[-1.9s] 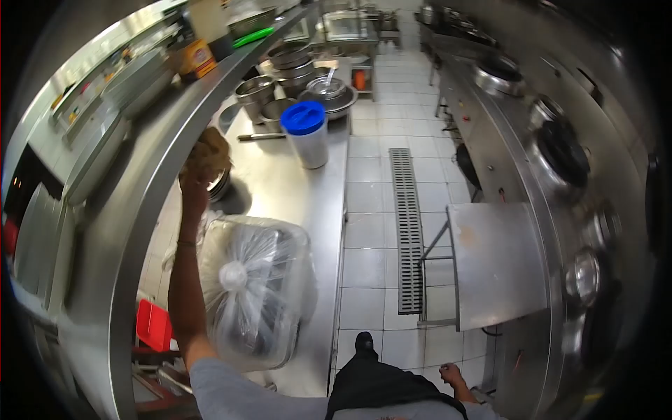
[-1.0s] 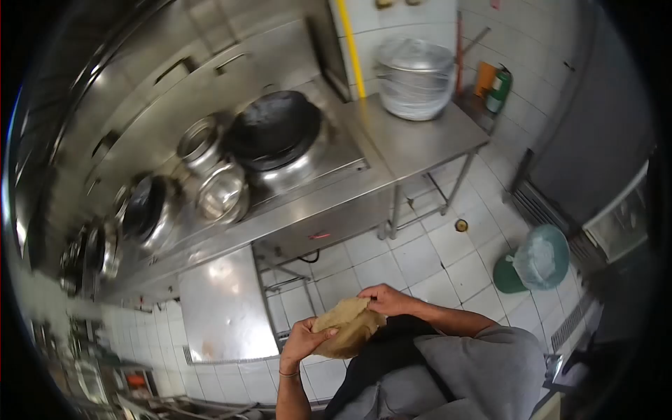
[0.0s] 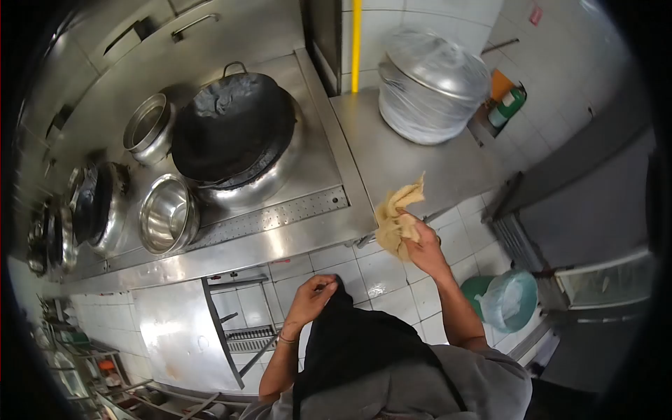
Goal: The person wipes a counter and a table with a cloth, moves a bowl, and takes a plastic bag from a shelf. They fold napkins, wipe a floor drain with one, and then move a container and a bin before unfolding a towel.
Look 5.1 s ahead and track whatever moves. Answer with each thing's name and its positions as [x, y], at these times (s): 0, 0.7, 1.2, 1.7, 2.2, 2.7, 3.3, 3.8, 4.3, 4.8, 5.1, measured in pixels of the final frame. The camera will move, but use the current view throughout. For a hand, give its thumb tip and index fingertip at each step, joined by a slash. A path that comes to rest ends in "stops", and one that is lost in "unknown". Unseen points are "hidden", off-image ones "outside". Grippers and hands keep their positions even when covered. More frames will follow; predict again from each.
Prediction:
yellow cleaning cloth: [398, 217] [349, 112] [329, 107] [349, 156] [360, 115] [476, 145] [398, 199] [252, 253] [211, 262] [194, 306] [179, 311]
left hand: [335, 288]/[334, 284] [304, 303]/[302, 306] [347, 326]/[349, 328] [348, 306]/[346, 307] [338, 290]/[336, 294] [359, 295]/[355, 296] [342, 340]/[341, 341] [347, 387]/[348, 386] [327, 382]/[328, 381] [247, 381]/[246, 385] [240, 380]/[238, 382]
right hand: [394, 242]/[399, 214] [346, 126]/[352, 111] [333, 116]/[336, 103] [361, 182]/[354, 163] [366, 132]/[373, 118] [484, 155]/[485, 148] [389, 222]/[385, 208] [260, 273]/[244, 266] [226, 275]/[208, 275] [208, 325]/[197, 316] [179, 328]/[170, 312]

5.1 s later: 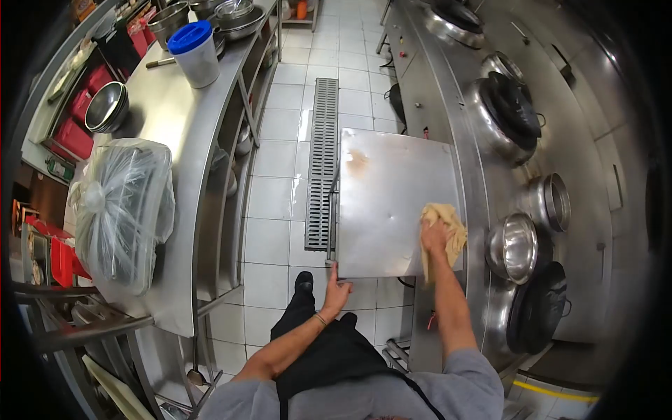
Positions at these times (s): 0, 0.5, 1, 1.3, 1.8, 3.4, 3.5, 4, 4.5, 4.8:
yellow cleaning cloth: [445, 233] [334, 161] [347, 155] [372, 218] [418, 292] [345, 344] [341, 337] [346, 320] [354, 327] [355, 339]
steel mixing bowl: [513, 248] [513, 248] [513, 248] [513, 248] [513, 248] [548, 251] [549, 255] [557, 328] [511, 398] [514, 391]
left hand: [350, 279]/[336, 263] [349, 274]/[336, 261] [347, 276]/[337, 255] [341, 281]/[339, 260] [309, 282]/[310, 271] [349, 352]/[356, 338] [345, 341]/[352, 330] [347, 314]/[356, 311] [356, 318]/[365, 320] [354, 335]/[361, 330]
right hand: [424, 220]/[440, 212] [311, 167]/[311, 157] [366, 154]/[359, 136] [372, 241]/[377, 219] [425, 301]/[426, 289] [532, 281]/[551, 267] [537, 284]/[553, 269] [534, 353]/[535, 355] [497, 404]/[497, 401] [503, 397]/[500, 396]

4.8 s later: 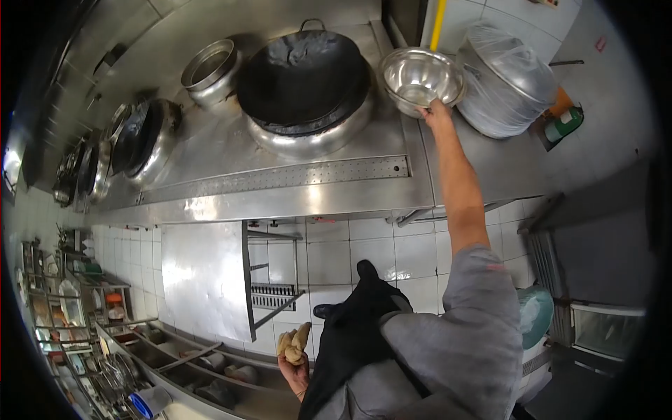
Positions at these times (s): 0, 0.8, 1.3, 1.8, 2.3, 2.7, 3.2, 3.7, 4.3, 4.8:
yellow cleaning cloth: [293, 343] [286, 374] [277, 399] [239, 380] [189, 353] [156, 338] [146, 303] [146, 275] [188, 377] [200, 417]
steel mixing bowl: [422, 81] [398, 104] stops
left hand: [284, 347]/[286, 336] [266, 392]/[265, 387] [254, 411]/[252, 408] [212, 386]/[212, 382] [163, 360]/[163, 355] [138, 344]/[137, 339] [119, 307]/[123, 301] [120, 290]/[122, 286] [137, 267]/[140, 264] [144, 278]/[149, 277]
right hand: [431, 98]/[433, 98] [272, 353]/[270, 350] outside [162, 394]/[158, 393] [173, 368]/[167, 353] [153, 337]/[151, 328] [130, 304]/[136, 300] [132, 277]/[133, 270] [157, 368]/[162, 373] [165, 340]/[172, 346]

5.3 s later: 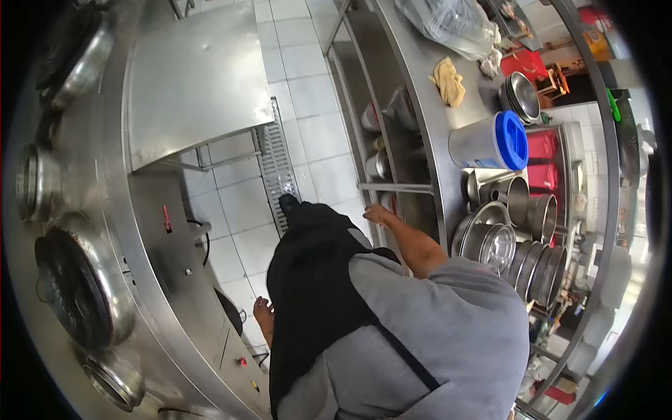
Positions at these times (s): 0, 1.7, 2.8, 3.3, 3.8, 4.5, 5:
left hand: [264, 297]/[262, 292] [236, 286]/[231, 284] [440, 356]/[432, 346] [447, 346]/[439, 347] [445, 345]/[438, 339] [437, 350]/[425, 344] [487, 321]/[480, 320]
right hand: [362, 216]/[363, 210] [321, 369]/[324, 367] [333, 387]/[331, 384] [348, 399]/[346, 396] [406, 385]/[406, 382] [468, 358]/[467, 355] [507, 328]/[507, 325]

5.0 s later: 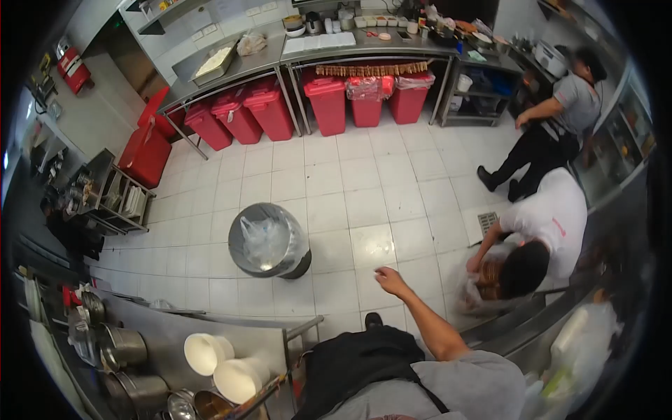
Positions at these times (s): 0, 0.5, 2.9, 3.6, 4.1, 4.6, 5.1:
left hand: [280, 378]/[286, 377] [295, 291]/[299, 293] [283, 89]/[284, 95] [282, 86]/[284, 91] [282, 83]/[283, 88] unknown
right hand: [376, 276]/[375, 270] [389, 223]/[394, 225] outside outside outside unknown

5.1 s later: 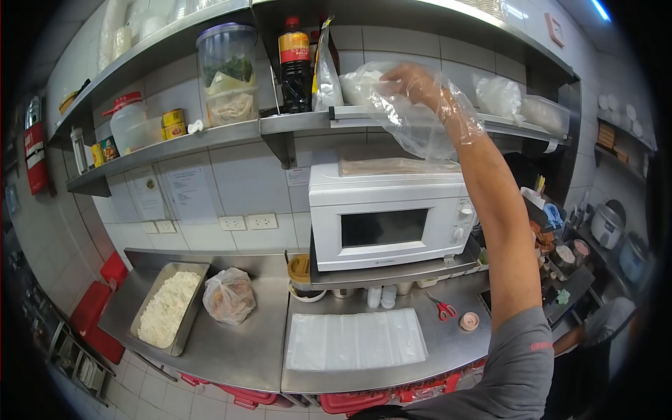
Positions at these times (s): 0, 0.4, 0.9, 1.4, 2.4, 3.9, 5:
clear plastic bag of napkins: [407, 105] [405, 104] [406, 106] [409, 99] [414, 102] [444, 123] [450, 102]
bunch of white napkins: hidden hidden hidden hidden hidden [414, 86] [437, 127]
left hand: [286, 419]/[288, 419] [286, 419]/[288, 419] [286, 419]/[288, 419] [286, 419]/[288, 418] [281, 416]/[283, 413] [405, 110]/[394, 97] [437, 74]/[432, 89]
right hand: [393, 89]/[384, 78] [385, 80]/[385, 72] [391, 89]/[381, 81] [385, 85]/[380, 61] [383, 81]/[390, 79] [429, 118]/[430, 103] [457, 163]/[453, 155]

